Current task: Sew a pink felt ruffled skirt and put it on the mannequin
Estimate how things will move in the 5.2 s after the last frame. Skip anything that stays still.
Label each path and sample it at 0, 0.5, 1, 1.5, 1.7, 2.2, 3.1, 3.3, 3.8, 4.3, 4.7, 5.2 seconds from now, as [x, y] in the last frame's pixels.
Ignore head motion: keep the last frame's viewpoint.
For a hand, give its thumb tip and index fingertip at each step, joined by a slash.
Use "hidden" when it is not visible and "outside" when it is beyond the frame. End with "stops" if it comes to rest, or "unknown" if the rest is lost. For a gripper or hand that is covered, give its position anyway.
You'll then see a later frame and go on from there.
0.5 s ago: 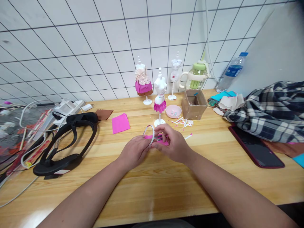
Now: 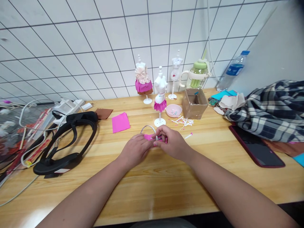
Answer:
thin white tape roll: [148, 134] [147, 134] [144, 130] [141, 129] [142, 129] [140, 128] [122, 127] stops
white tape strip: hidden hidden hidden [146, 136] [145, 137] [144, 135] [149, 137] [150, 136] [148, 142] [147, 142] [141, 144] [139, 147]
left hand: [151, 147]/[156, 144] [150, 144]/[154, 139] [141, 136]/[143, 138] [138, 132]/[141, 134] [139, 132]/[141, 133] [138, 131]/[140, 132] [143, 136]/[145, 136] [145, 138]/[144, 139] [149, 142]/[147, 144] [139, 139]/[140, 139] [139, 147]/[140, 140] [138, 147]/[140, 140]
right hand: [155, 143]/[156, 138] [158, 135]/[155, 135] [157, 136]/[158, 138] [153, 139]/[156, 144] [152, 141]/[155, 144] [152, 140]/[154, 143] [157, 136]/[157, 137] [159, 133]/[158, 130] [150, 142]/[150, 139] [153, 141]/[152, 143] [145, 141]/[147, 146] [144, 143]/[146, 148]

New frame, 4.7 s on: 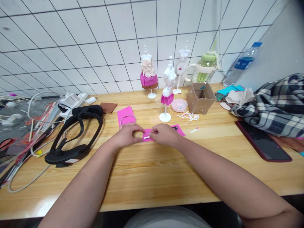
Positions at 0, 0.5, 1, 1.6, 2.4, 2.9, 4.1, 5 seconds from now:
left hand: [144, 139]/[145, 133] [143, 140]/[145, 133] [144, 138]/[145, 133] [145, 140]/[144, 132] [144, 140]/[143, 133] [147, 135]/[145, 132] [139, 139]/[140, 132] [151, 141]/[149, 126]
right hand: [151, 134]/[153, 139] [150, 136]/[151, 141] [150, 135]/[151, 140] [154, 135]/[152, 138] [155, 137]/[149, 138] [157, 144]/[148, 143] [166, 149]/[153, 135] [167, 145]/[157, 144]

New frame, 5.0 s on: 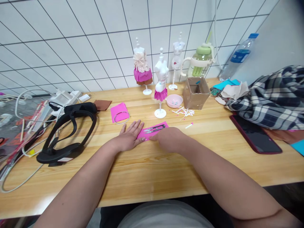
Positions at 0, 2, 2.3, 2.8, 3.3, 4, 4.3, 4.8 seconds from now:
thin white tape roll: [122, 117] [118, 106] [152, 119] [148, 120] [150, 121] [154, 123] [152, 123] [151, 122]
left hand: [146, 138]/[144, 123] [123, 115]/[120, 105] [154, 132]/[154, 124] [149, 130]/[153, 130] [152, 133]/[158, 130] [151, 138]/[158, 137] [152, 138]/[159, 134] [151, 136]/[157, 133]
right hand: [161, 142]/[152, 141] [161, 130]/[155, 128] [155, 128]/[156, 118] [155, 129]/[155, 119] [156, 130]/[155, 121] [156, 134]/[155, 119] [153, 137]/[156, 114] [155, 135]/[157, 129]

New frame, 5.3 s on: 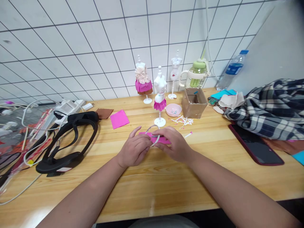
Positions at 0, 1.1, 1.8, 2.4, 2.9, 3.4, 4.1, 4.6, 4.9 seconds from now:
thin white tape roll: [152, 136] [155, 135] [149, 135] [148, 134] [148, 132] [146, 130] [113, 118] [128, 118] [130, 120]
white tape strip: hidden hidden hidden hidden hidden [150, 136] [163, 132] [158, 136] [155, 137]
left hand: [147, 146]/[153, 147] [151, 148]/[157, 146] [152, 147]/[156, 145] [151, 146]/[156, 142] [148, 143]/[153, 139] [143, 134]/[146, 137] [120, 122]/[121, 120] [128, 128]/[127, 125] [150, 138]/[152, 137]
right hand: [155, 145]/[154, 136] [164, 128]/[163, 125] [154, 142]/[158, 140] [157, 139]/[158, 139] [165, 132]/[166, 128] [162, 139]/[161, 143] [167, 132]/[169, 132] [165, 129]/[163, 128] [160, 135]/[161, 129]

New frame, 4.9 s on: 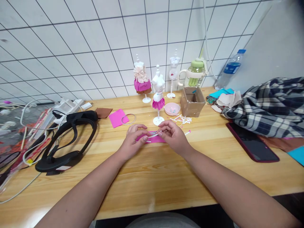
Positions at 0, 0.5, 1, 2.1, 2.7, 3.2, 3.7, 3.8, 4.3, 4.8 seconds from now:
white tape strip: [153, 136] [152, 137] [152, 138] [150, 141] [152, 141] [156, 141] [158, 142] stops
left hand: [149, 136]/[151, 136] [150, 142]/[151, 143] [145, 135]/[146, 134] [147, 140]/[147, 140] [153, 140]/[149, 139] [151, 140]/[149, 139] [151, 140]/[156, 143] [151, 140]/[159, 143] [148, 141]/[158, 142] [143, 137]/[152, 132]
right hand: [157, 133]/[159, 128] [153, 144]/[151, 138] [158, 134]/[156, 132] [159, 138]/[159, 135] [158, 138]/[158, 136] [163, 138]/[162, 136] [162, 139]/[161, 136] [163, 139]/[162, 136] [166, 140]/[169, 133] [164, 138]/[167, 134]

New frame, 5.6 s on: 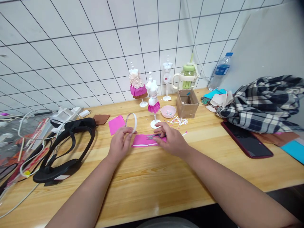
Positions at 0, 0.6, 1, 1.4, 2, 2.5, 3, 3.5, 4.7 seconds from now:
thin white tape roll: [131, 124] [143, 133] [143, 133] [141, 131] [140, 138] [138, 138] [110, 124] [110, 134] [110, 134]
white tape strip: hidden hidden hidden hidden hidden [146, 141] [143, 150] [151, 140] [169, 142]
left hand: [131, 134]/[133, 133] [144, 146]/[152, 142] [146, 145]/[149, 142] [141, 140]/[143, 139] [144, 142]/[144, 143] [139, 139]/[140, 142] [112, 124]/[115, 125] [132, 132]/[136, 128] [161, 157]/[164, 145]
right hand: [155, 139]/[155, 126] [150, 143]/[151, 137] [155, 136]/[155, 126] [157, 134]/[156, 136] [155, 136]/[156, 138] [154, 142]/[153, 144] [152, 149]/[149, 152] [157, 137]/[157, 139] [169, 138]/[169, 136]

